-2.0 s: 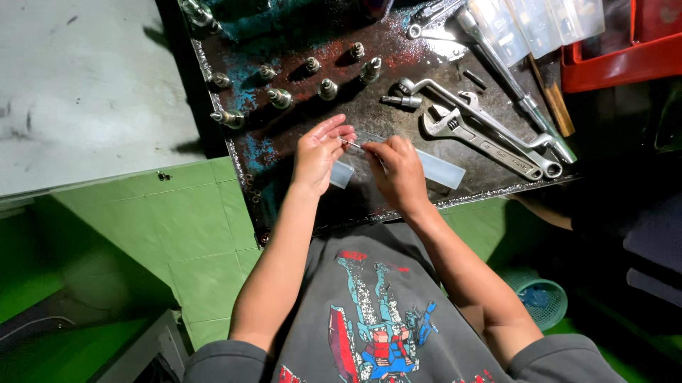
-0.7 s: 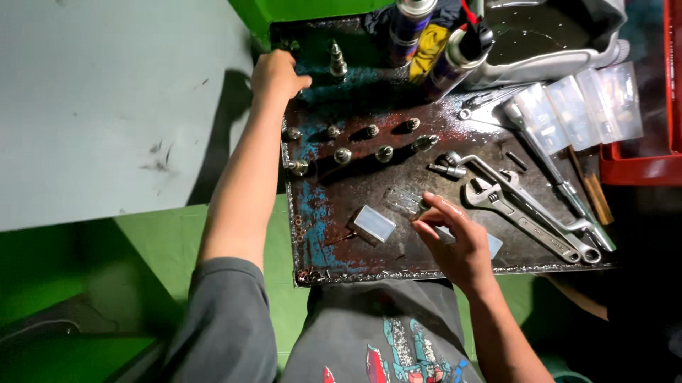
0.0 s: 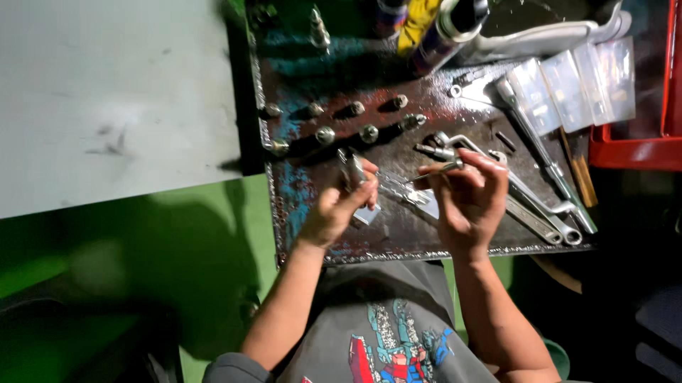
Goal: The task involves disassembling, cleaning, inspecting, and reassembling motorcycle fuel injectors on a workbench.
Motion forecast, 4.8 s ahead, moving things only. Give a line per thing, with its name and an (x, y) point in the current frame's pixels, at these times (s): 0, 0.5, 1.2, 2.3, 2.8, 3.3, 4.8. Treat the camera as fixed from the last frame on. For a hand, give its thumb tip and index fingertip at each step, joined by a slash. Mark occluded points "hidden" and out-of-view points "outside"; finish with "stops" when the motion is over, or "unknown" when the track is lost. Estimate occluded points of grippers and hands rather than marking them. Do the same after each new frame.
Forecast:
metal fuel injector body: (353, 172) (462, 199) (521, 196) (356, 209) (327, 232) (383, 215) (454, 186)
thin metal valve rod: (437, 170) (488, 200) (555, 191) hidden hidden hidden hidden
left hand: (370, 188)/(376, 170) (476, 204)/(483, 182) (539, 201)/(540, 181) (372, 208)/(367, 190) (342, 232)/(336, 219) (405, 215)/(399, 204) (471, 190)/(467, 167)
right hand: (430, 176)/(461, 162) (489, 212)/(514, 208) (559, 197)/(565, 191) (311, 134)/(329, 120) (310, 59)/(308, 65) (367, 128)/(352, 123) (485, 187)/(487, 181)

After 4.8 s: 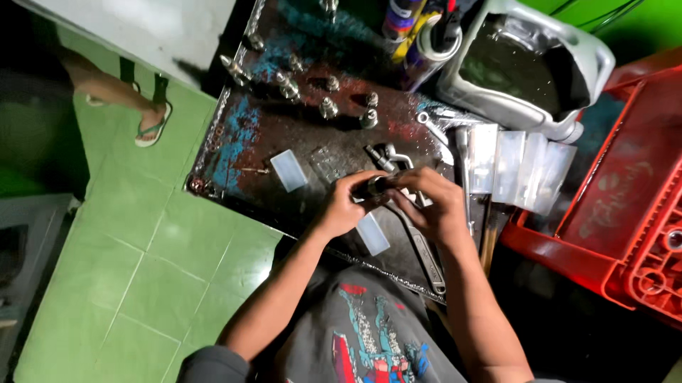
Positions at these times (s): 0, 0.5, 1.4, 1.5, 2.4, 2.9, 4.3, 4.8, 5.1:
metal fuel injector body: (370, 188) (383, 188) (390, 186) (394, 182) (389, 186) (382, 185) (289, 162) (303, 188) (306, 193)
short steel socket tool: (379, 160) (379, 160) (379, 160) (379, 160) (379, 160) (379, 160) (356, 168) (315, 192) (321, 198)
left hand: (383, 199)/(388, 176) (385, 197)/(394, 172) (387, 170)/(399, 184) (394, 178)/(396, 176) (407, 196)/(397, 176) (379, 175)/(374, 173) (299, 175)/(300, 158) (305, 182)/(308, 196) (312, 199)/(298, 206)
right hand: (387, 194)/(391, 189) (392, 173)/(394, 179) (415, 161)/(409, 169) (417, 162)/(410, 174) (409, 161)/(404, 174) (404, 161)/(399, 176) (357, 173)/(366, 166) (327, 204)/(327, 193) (324, 209)/(329, 207)

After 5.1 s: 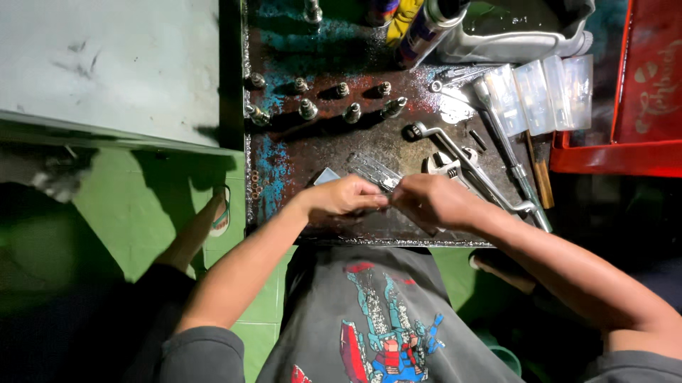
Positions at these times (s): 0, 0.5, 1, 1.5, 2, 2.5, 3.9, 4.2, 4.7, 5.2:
metal fuel injector body: (377, 197) (380, 169) (386, 167) (380, 175) (370, 177) (372, 181) (344, 166) (319, 173) (289, 185) (285, 182)
short steel socket tool: (392, 196) (401, 169) (402, 167) (403, 167) (391, 172) (391, 177) (389, 156) stops
left hand: (386, 200)/(374, 212) (371, 171)/(371, 164) (384, 187)/(375, 162) (388, 199)/(369, 182) (370, 201)/(356, 194) (372, 194)/(365, 186) (342, 178)/(337, 160) (323, 183)/(322, 165) (301, 167)/(300, 184) (297, 163)/(301, 182)
right hand: (400, 204)/(403, 201) (407, 151)/(401, 148) (411, 149)/(403, 145) (414, 156)/(401, 153) (398, 162)/(383, 162) (402, 161)/(388, 161) (407, 138)/(411, 133) (276, 45)/(279, 37) (284, 27)/(284, 25) (261, 21)/outside

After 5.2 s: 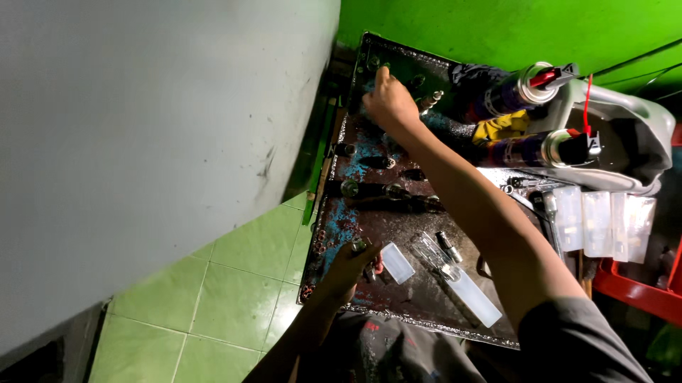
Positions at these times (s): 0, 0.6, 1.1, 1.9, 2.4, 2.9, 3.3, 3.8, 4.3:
metal fuel injector body: (364, 259) (389, 267) (434, 263) (425, 262) (395, 252) (386, 246) (401, 259) (446, 286) (464, 271)
left hand: (380, 243)/(380, 263) (406, 256)/(402, 279) (452, 267)/(447, 269) (436, 270)/(432, 263) (412, 257)/(400, 256) (403, 250)/(393, 250) (419, 260)/(412, 263) (465, 286)/(456, 290) (474, 284)/(472, 275)
right hand: (367, 94)/(384, 75) (601, 140)/(597, 132) (611, 144)/(612, 137) (439, 267)/(437, 251) (384, 96)/(383, 107) (384, 88)/(382, 87) (582, 203)/(580, 193) (575, 135)/(576, 128) (509, 275)/(508, 263)

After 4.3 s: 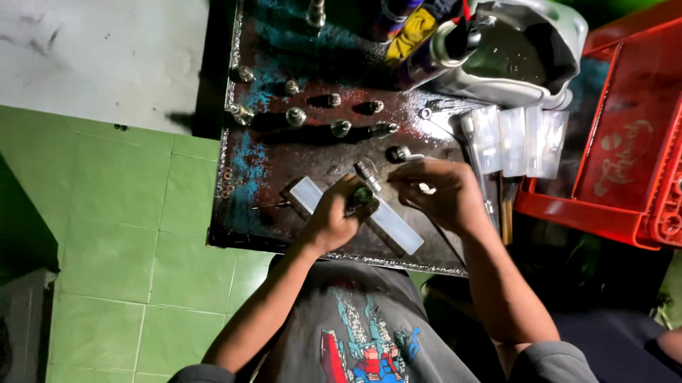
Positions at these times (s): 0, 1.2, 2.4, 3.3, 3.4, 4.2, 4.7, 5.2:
metal fuel injector body: (360, 198) (283, 178) (346, 195) (342, 187) (328, 185) (281, 179) (268, 176) (255, 166)
left hand: (371, 210)/(368, 200) (298, 188)/(295, 182) (359, 203)/(357, 203) (356, 194)/(358, 183) (342, 193)/(344, 180) (292, 192)/(291, 174) (282, 185)/(282, 179) (269, 171)/(273, 162)
right hand: (394, 192)/(388, 177) (280, 15)/(278, 9) (480, 66)/(479, 60) (378, 183)/(377, 173) (362, 187)/(362, 176) (290, 189)/(288, 173) (285, 14)/(288, 31) (306, 18)/(305, 26)

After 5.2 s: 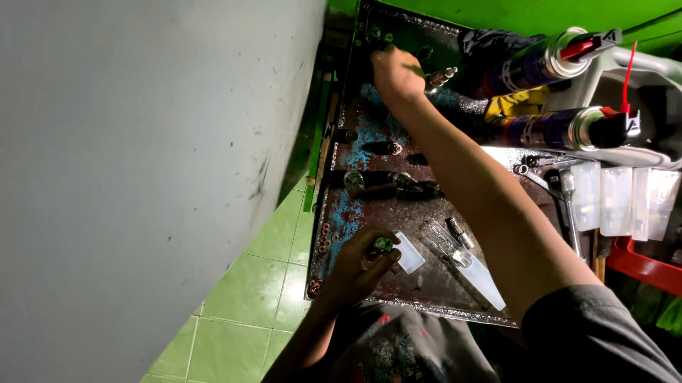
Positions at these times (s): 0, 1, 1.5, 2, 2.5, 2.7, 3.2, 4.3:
metal fuel injector body: (379, 247) (421, 258) (414, 251) (398, 249) (386, 240) (385, 230) (418, 246) (409, 248)
left hand: (396, 254)/(397, 243) (426, 269)/(434, 253) (423, 262)/(423, 243) (411, 265)/(408, 244) (394, 250)/(399, 239) (383, 243)/(393, 228) (419, 260)/(428, 238) (414, 259)/(420, 244)
right hand: (394, 68)/(392, 75) (437, 258)/(441, 256) (434, 254)/(429, 252) (379, 73)/(386, 91) (375, 67)/(372, 52) (384, 88)/(382, 90) (433, 251)/(432, 244) (391, 77)/(386, 87)

